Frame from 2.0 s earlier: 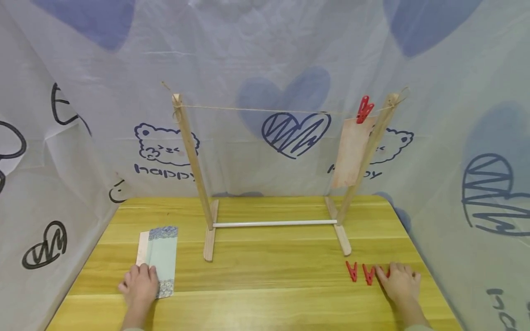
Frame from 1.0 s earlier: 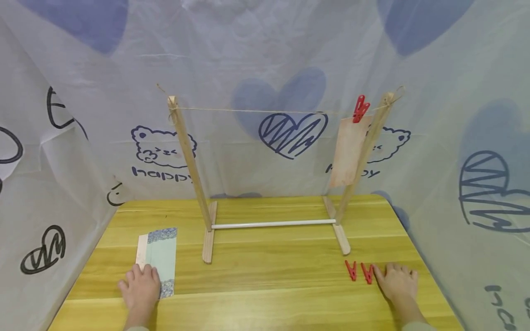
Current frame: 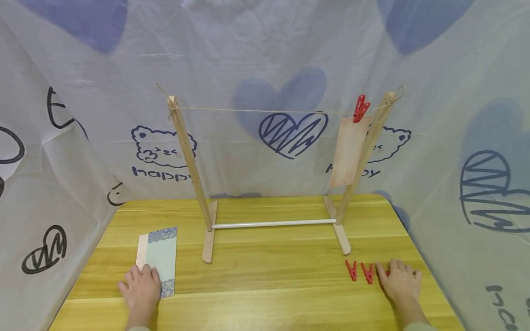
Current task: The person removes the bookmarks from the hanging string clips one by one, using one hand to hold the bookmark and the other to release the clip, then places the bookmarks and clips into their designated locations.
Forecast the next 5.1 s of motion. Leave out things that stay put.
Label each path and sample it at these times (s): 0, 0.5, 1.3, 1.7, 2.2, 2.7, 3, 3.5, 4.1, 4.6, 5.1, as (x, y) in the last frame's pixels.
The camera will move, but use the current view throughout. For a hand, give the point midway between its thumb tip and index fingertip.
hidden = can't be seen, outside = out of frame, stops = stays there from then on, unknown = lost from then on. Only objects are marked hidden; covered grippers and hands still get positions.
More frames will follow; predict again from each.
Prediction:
left hand: (156, 266) (160, 256) (196, 226) (217, 208) (240, 197) (261, 189) (275, 185) (297, 180) (316, 172) (328, 172) (330, 169)
right hand: (376, 259) (383, 240) (383, 195) (386, 174) (386, 155) (382, 136) (377, 125) (372, 116) (368, 107) (363, 98) (353, 97)

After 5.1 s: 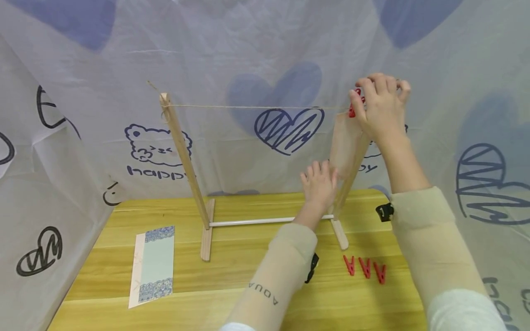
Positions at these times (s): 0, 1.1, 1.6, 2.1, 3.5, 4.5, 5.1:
pale pink paper bookmark: (344, 149) (348, 151) (347, 154) (341, 154) (333, 158) (318, 166) (315, 172)
red plastic clothespin: (356, 102) (356, 103) (356, 105) (359, 101) (366, 96) (365, 118) (362, 136)
left hand: (327, 165) (326, 169) (325, 171) (323, 173) (315, 175) (303, 183) (298, 189)
right hand: (349, 92) (347, 102) (345, 103) (347, 99) (357, 94) (353, 121) (349, 135)

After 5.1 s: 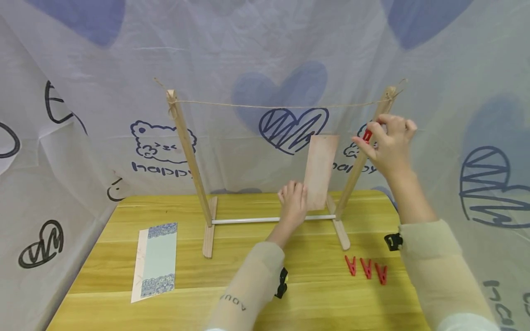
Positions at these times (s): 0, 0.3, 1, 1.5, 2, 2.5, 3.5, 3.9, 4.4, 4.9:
pale pink paper bookmark: (319, 172) (316, 177) (297, 188) (285, 195) (272, 203) (256, 211) (225, 227) (212, 234) (195, 240) (180, 244)
red plastic clothespin: (367, 136) (365, 147) (368, 167) (368, 181) (369, 192) (373, 203) (384, 231) (389, 240) (394, 248) (396, 258)
left hand: (301, 189) (298, 193) (282, 203) (271, 208) (259, 218) (246, 224) (216, 240) (204, 247) (188, 254) (175, 258)
right hand: (354, 135) (353, 146) (356, 163) (357, 176) (359, 186) (362, 196) (373, 222) (377, 231) (381, 238) (384, 248)

